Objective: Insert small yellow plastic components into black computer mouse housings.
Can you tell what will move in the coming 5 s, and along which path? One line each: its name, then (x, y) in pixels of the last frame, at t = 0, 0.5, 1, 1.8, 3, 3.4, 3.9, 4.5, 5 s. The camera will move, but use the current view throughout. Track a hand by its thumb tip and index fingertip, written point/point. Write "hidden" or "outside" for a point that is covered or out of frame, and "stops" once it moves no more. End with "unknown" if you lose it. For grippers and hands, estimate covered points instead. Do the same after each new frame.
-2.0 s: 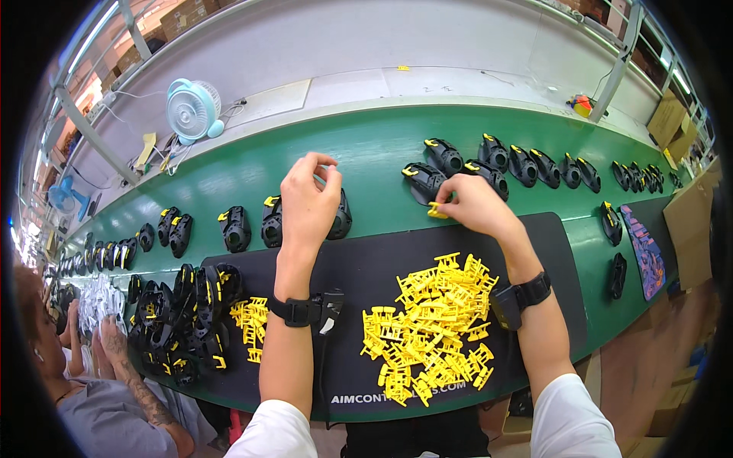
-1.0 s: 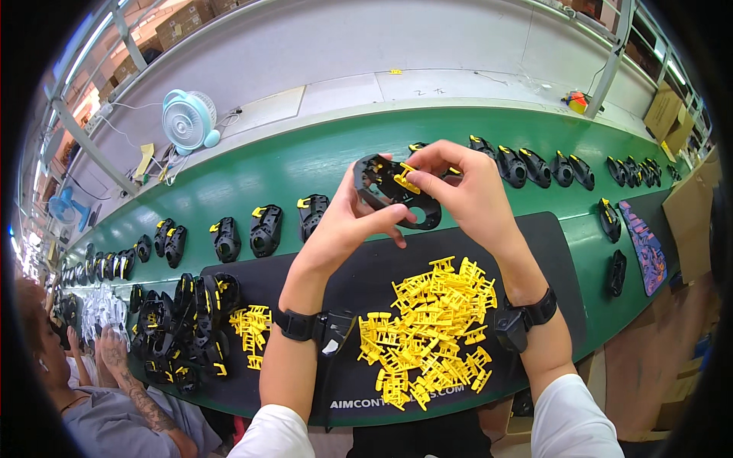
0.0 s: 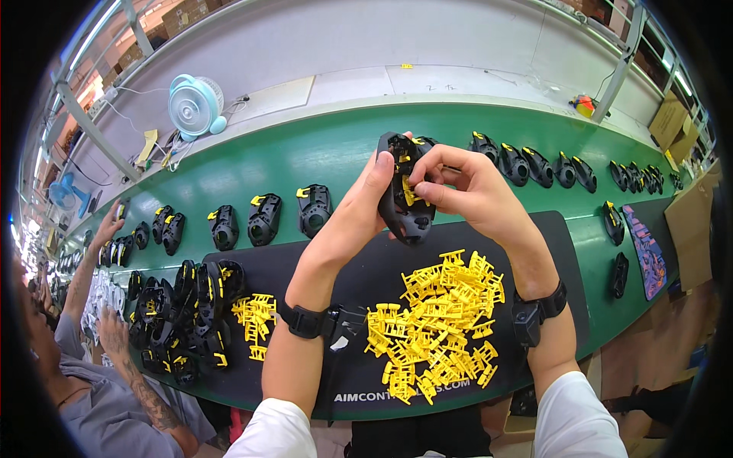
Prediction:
black mouse housing: (404, 189) (380, 183) (373, 189) (326, 206) stops
black mouse housing: (451, 152) (451, 152) (451, 152) (416, 162) (464, 164) (462, 167) (452, 163) (435, 179) (397, 167)
yellow plastic component: (410, 190) (395, 189) (384, 198) hidden hidden hidden hidden hidden hidden
yellow plastic component: hidden hidden hidden (458, 202) (461, 152) (459, 159) (447, 155) (436, 183) (413, 178)
left hand: (377, 144)/(408, 141) (345, 133)/(406, 145) (359, 161)/(387, 169) (426, 167)/(403, 142) (471, 215)/(409, 93) (466, 208)/(412, 95) (456, 193)/(403, 93) (423, 162)/(432, 114) (354, 133)/(417, 134)
right hand: (417, 190)/(414, 181) (403, 213)/(408, 189) (394, 232)/(392, 199) (464, 187)/(460, 183) (475, 150)/(479, 133) (474, 153)/(480, 142) (466, 152)/(464, 134) (445, 188)/(450, 178) (417, 206)/(427, 173)

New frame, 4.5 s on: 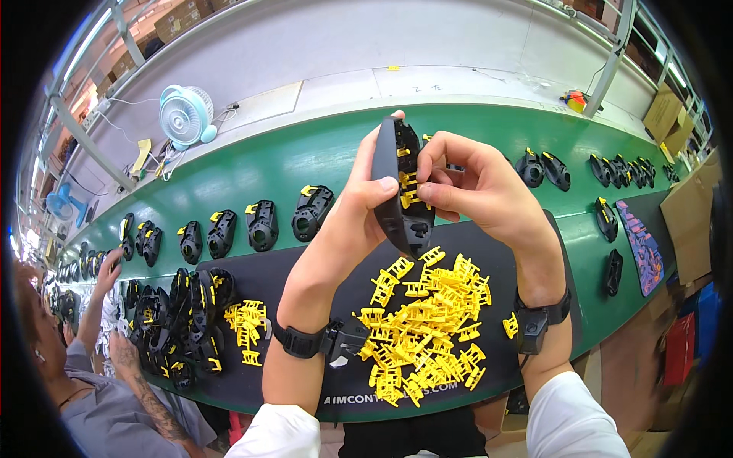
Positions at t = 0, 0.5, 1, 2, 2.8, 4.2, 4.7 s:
black mouse housing: (402, 187) (365, 178) (360, 194) (292, 209) stops
black mouse housing: (437, 184) (437, 184) (415, 187) (388, 191) (394, 159) (381, 170) (362, 189)
yellow plastic component: (409, 189) (385, 185) hidden hidden hidden hidden hidden
yellow plastic component: hidden hidden hidden hidden (417, 153) (396, 177) hidden
left hand: (386, 171)/(404, 119) (327, 143)/(391, 139) (343, 157)/(386, 168) (394, 206)/(381, 186) (397, 182)/(373, 108) (341, 142)/(394, 123) (340, 150)/(385, 165)
right hand: (417, 193)/(423, 183) (391, 212)/(398, 179) (379, 225)/(384, 207) (405, 265)/(404, 257) (423, 153)/(424, 143) (398, 188)/(403, 170) (379, 231)/(380, 204)

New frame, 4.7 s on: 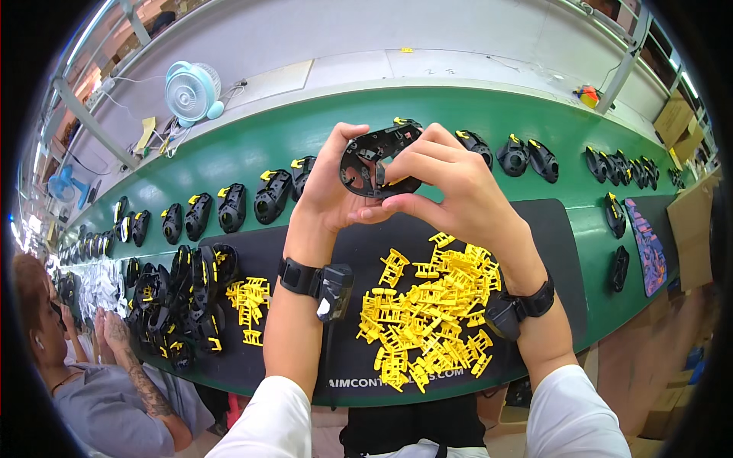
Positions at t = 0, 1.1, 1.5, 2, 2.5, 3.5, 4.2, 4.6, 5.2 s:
black mouse housing: (380, 161) (305, 174) stops
black mouse housing: (437, 134) (437, 134) (393, 152) (447, 132) (463, 129) (440, 131) (395, 140) (378, 149) (349, 164)
yellow plastic component: hidden (390, 259) (403, 192) (434, 139) (435, 133) (421, 145) (393, 162) (378, 166) hidden
left hand: (355, 123)/(402, 141) (390, 184)/(392, 156) (387, 176)/(371, 157) (413, 163)/(406, 91) (445, 173)/(411, 87) (414, 143)/(393, 88) (356, 100)/(421, 116) (352, 120)/(391, 130) (383, 185)/(382, 152)
right hand: (393, 207)/(396, 179) (406, 259)/(405, 248) (414, 199)/(393, 177) (437, 149)/(439, 122) (447, 126)/(447, 120) (431, 140)/(438, 128) (400, 199)/(406, 161) (382, 203)/(387, 163) (404, 207)/(396, 192)

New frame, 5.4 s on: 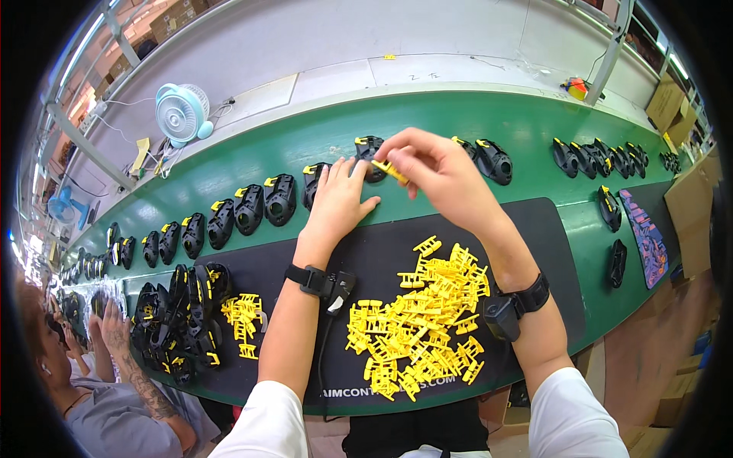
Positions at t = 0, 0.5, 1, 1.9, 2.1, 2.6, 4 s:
black mouse housing: (369, 157) (369, 157) (361, 164) (521, 81) (517, 83) (429, 123) (350, 160)
yellow plastic component: (392, 171) (411, 148) (408, 149) (409, 135) (412, 137) (399, 148) hidden
left hand: (375, 198)/(369, 169) (380, 195)/(372, 156) (371, 189)/(345, 173) (407, 169)/(379, 102) (411, 182)/(381, 102) (369, 151)/(371, 98) (345, 151)/(348, 147)
right hand: (388, 166)/(381, 158) (409, 152)/(406, 138) (408, 154)/(405, 138) (420, 135)/(421, 122) (426, 129)/(426, 114) (415, 141)/(414, 125) (395, 214)/(389, 177)

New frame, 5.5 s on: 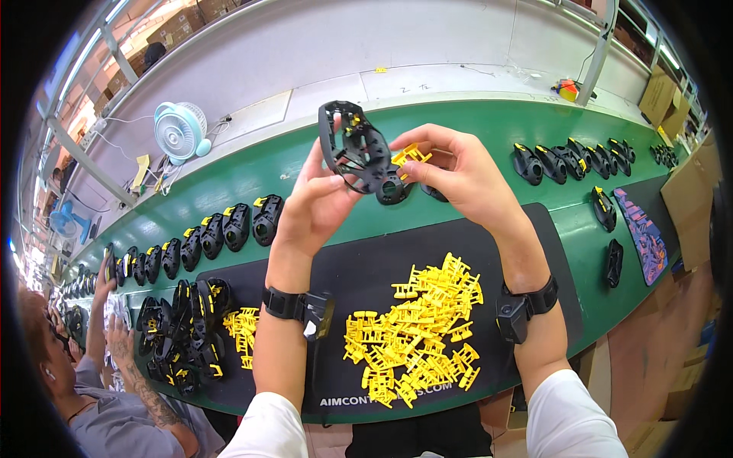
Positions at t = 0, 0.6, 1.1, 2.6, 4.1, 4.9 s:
black mouse housing: (353, 147) (384, 163) (377, 171) (341, 185) hidden (277, 218)
black mouse housing: (393, 188) (393, 188) (393, 188) (393, 188) (370, 165) (384, 165)
yellow plastic component: (410, 160) (394, 154) (382, 159) hidden hidden hidden
yellow plastic component: hidden hidden hidden hidden (417, 161) (392, 153)
left hand: (335, 167)/(343, 123) (390, 173)/(360, 119) (382, 167)/(351, 115) (334, 162)/(344, 168) (342, 172)/(354, 128) (377, 192)/(354, 117)
right hand: (405, 167)/(396, 153) (408, 150)/(411, 138) (398, 153)/(395, 145) (374, 241)/(373, 211) (414, 163)/(392, 146) (405, 144)/(406, 139)

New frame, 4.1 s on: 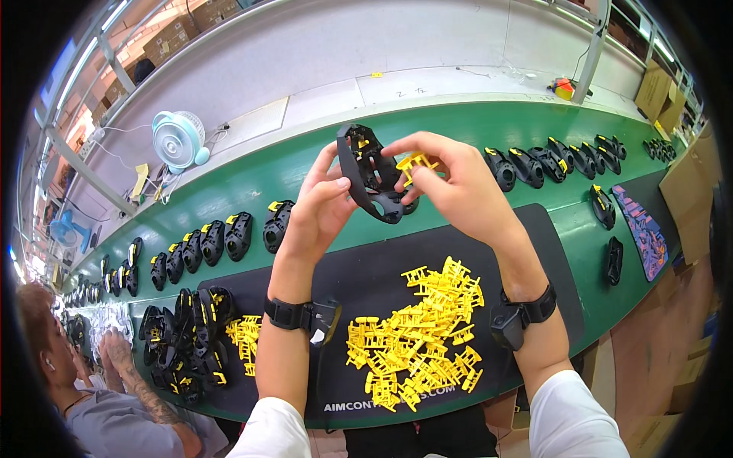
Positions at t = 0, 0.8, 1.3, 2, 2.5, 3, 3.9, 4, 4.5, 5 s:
black mouse housing: (370, 173) (384, 173) (378, 175) (367, 191) (342, 199) (328, 197) (316, 206) (315, 207) (305, 216) (305, 216)
black mouse housing: hidden hidden hidden hidden hidden (359, 200) (363, 184) (367, 172) (392, 177) (376, 181)
yellow plastic component: (416, 167) (391, 160) (387, 168) (375, 194) (354, 217) hidden hidden hidden hidden hidden
left hand: (341, 180)/(353, 135) (377, 199)/(353, 124) (355, 179)/(357, 126) (333, 162)/(378, 140) (317, 159)/(367, 164) (332, 184)/(324, 174) (361, 187)/(336, 156) (359, 187)/(342, 140) (394, 206)/(367, 127) (355, 184)/(353, 127)
right hand: (413, 169)/(391, 153) (404, 151)/(404, 146) (401, 160)/(400, 151) (377, 197)/(380, 190) (363, 243)/(365, 214) (379, 241)/(378, 209) (398, 180)/(393, 169) (396, 173)/(391, 164) (400, 157)/(401, 147) (396, 158)/(394, 149)

